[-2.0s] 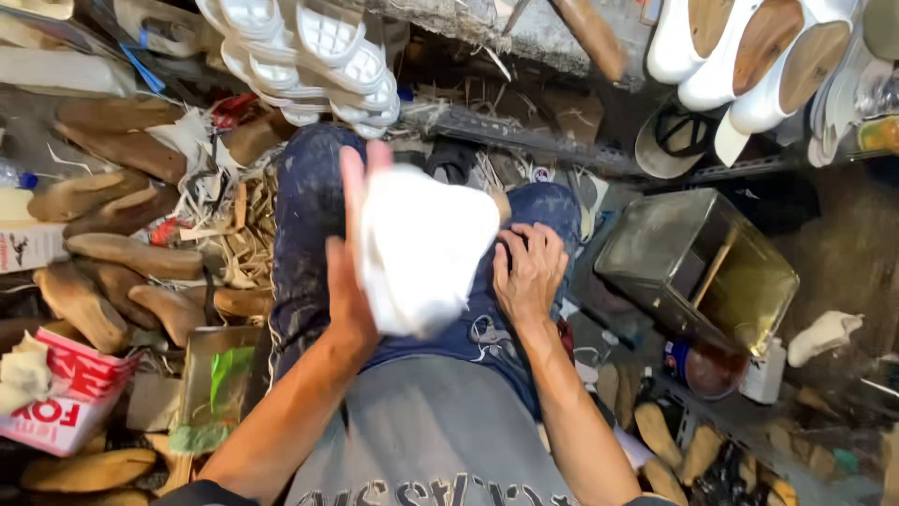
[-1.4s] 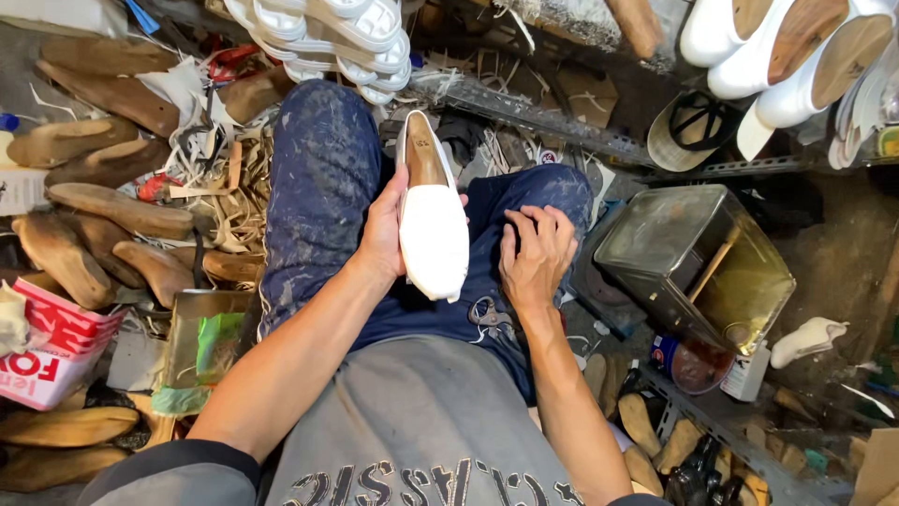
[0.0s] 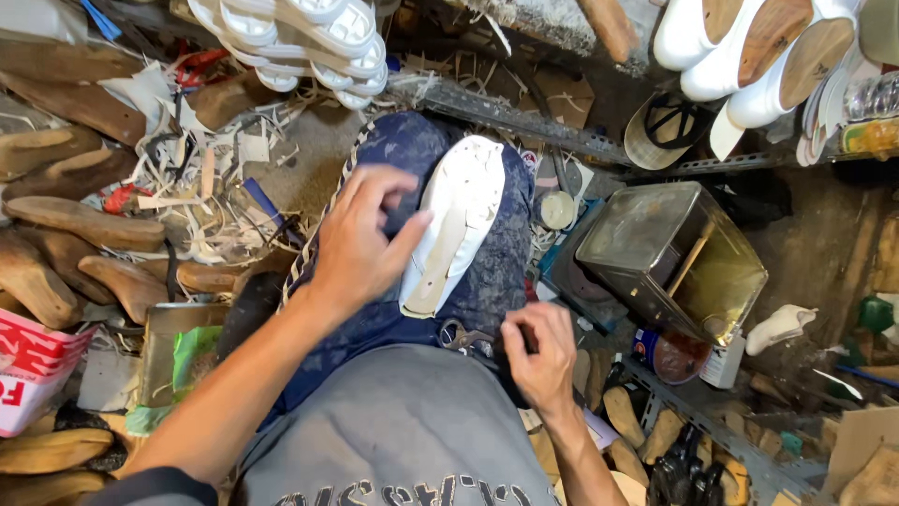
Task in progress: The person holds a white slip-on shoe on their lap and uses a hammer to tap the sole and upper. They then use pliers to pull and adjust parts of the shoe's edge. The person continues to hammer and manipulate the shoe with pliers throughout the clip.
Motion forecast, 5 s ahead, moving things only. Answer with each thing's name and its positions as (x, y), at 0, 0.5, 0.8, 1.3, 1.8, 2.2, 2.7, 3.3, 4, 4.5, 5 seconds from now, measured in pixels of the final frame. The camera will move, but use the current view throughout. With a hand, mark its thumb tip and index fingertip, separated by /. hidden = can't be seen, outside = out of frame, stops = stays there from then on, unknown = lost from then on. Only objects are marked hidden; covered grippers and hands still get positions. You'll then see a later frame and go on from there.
white slip-on shoe on a wooden last: (452, 228) (458, 228) (456, 225) (462, 224) (490, 240) (437, 222) (424, 226) (421, 204) stops
metal pincer pliers with black handles: (480, 342) (542, 358) (517, 310) (516, 310) (517, 311) (526, 309) (532, 309) (543, 306) stops
left hand: (427, 214)/(414, 188) (464, 177)/(457, 153) (453, 161)/(448, 173) (455, 162)/(451, 159) (506, 260)/(495, 199) (524, 324)/(551, 281) (429, 263)/(418, 220) (371, 168)/(447, 168) (355, 163)/(431, 160) (375, 168)/(438, 166) (365, 167)/(437, 167)
right hand: (508, 323)/(510, 317) (550, 345)/(515, 344) (505, 328)/(485, 316) (503, 320)/(485, 319) (506, 320)/(488, 318) (516, 317)/(499, 347) (519, 319)/(501, 316) (526, 316)/(510, 315) stops

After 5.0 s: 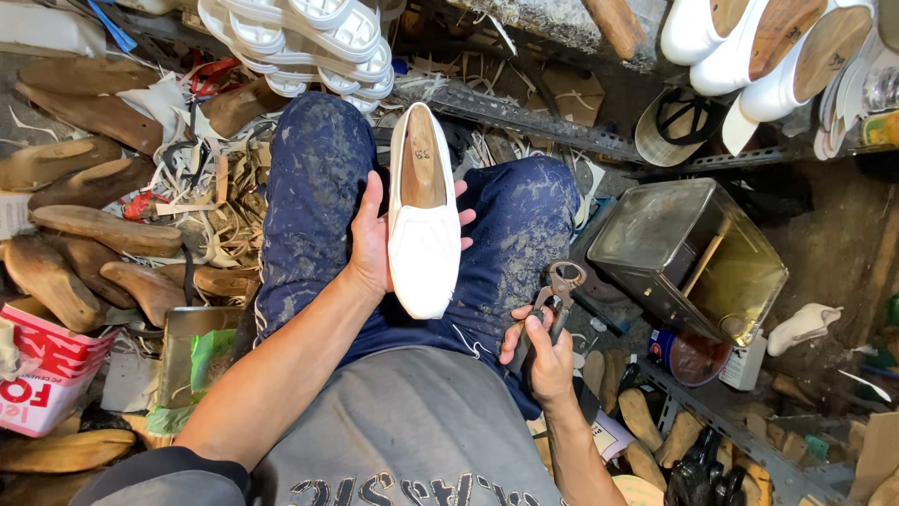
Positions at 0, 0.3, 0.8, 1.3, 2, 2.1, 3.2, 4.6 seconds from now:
white slip-on shoe on a wooden last: (423, 211) (424, 212) (436, 253) (451, 238) (454, 235) (456, 234) (522, 315) (457, 240)
metal pincer pliers with black handles: (553, 306) (554, 307) (551, 310) hidden hidden hidden (542, 437) (587, 178)
left hand: (370, 173)/(442, 171) (370, 173)/(441, 170) (393, 204)/(464, 213) (452, 204)/(436, 178) (441, 176)/(442, 176) (448, 173)/(442, 155) (535, 335)/(561, 294) (470, 194)/(464, 137)
right hand: (532, 319)/(517, 315) (532, 319)/(517, 315) (529, 317)/(512, 325) (518, 314)/(500, 314) (517, 314)/(498, 317) (516, 315)/(497, 317) (577, 455)/(517, 438) (584, 203)/(585, 206)

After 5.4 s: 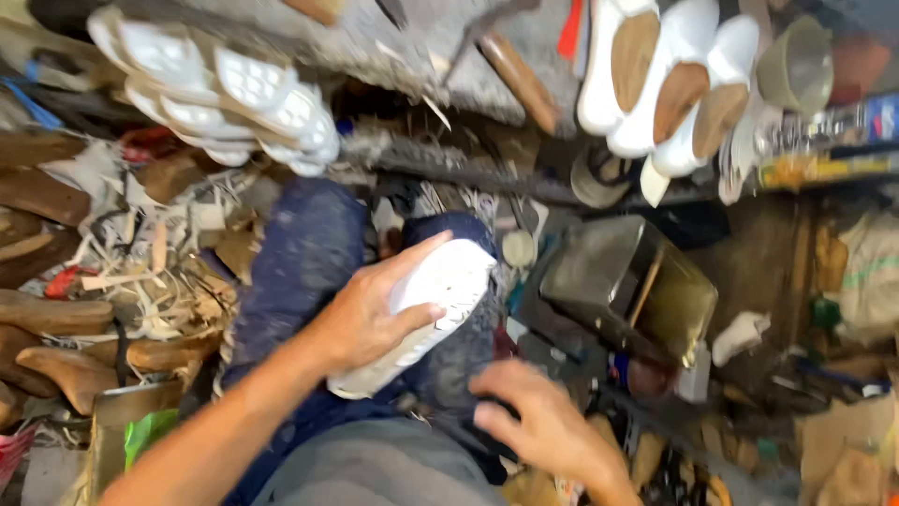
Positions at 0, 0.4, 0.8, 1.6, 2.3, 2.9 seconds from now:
white slip-on shoe on a wooden last: (417, 316) (388, 291) (384, 284) (371, 290) stops
right hand: (485, 400)/(479, 381) (490, 284)/(503, 254) (471, 255)/(467, 241) (466, 249)/(476, 252) (466, 243)/(474, 246) (468, 233)/(471, 236)

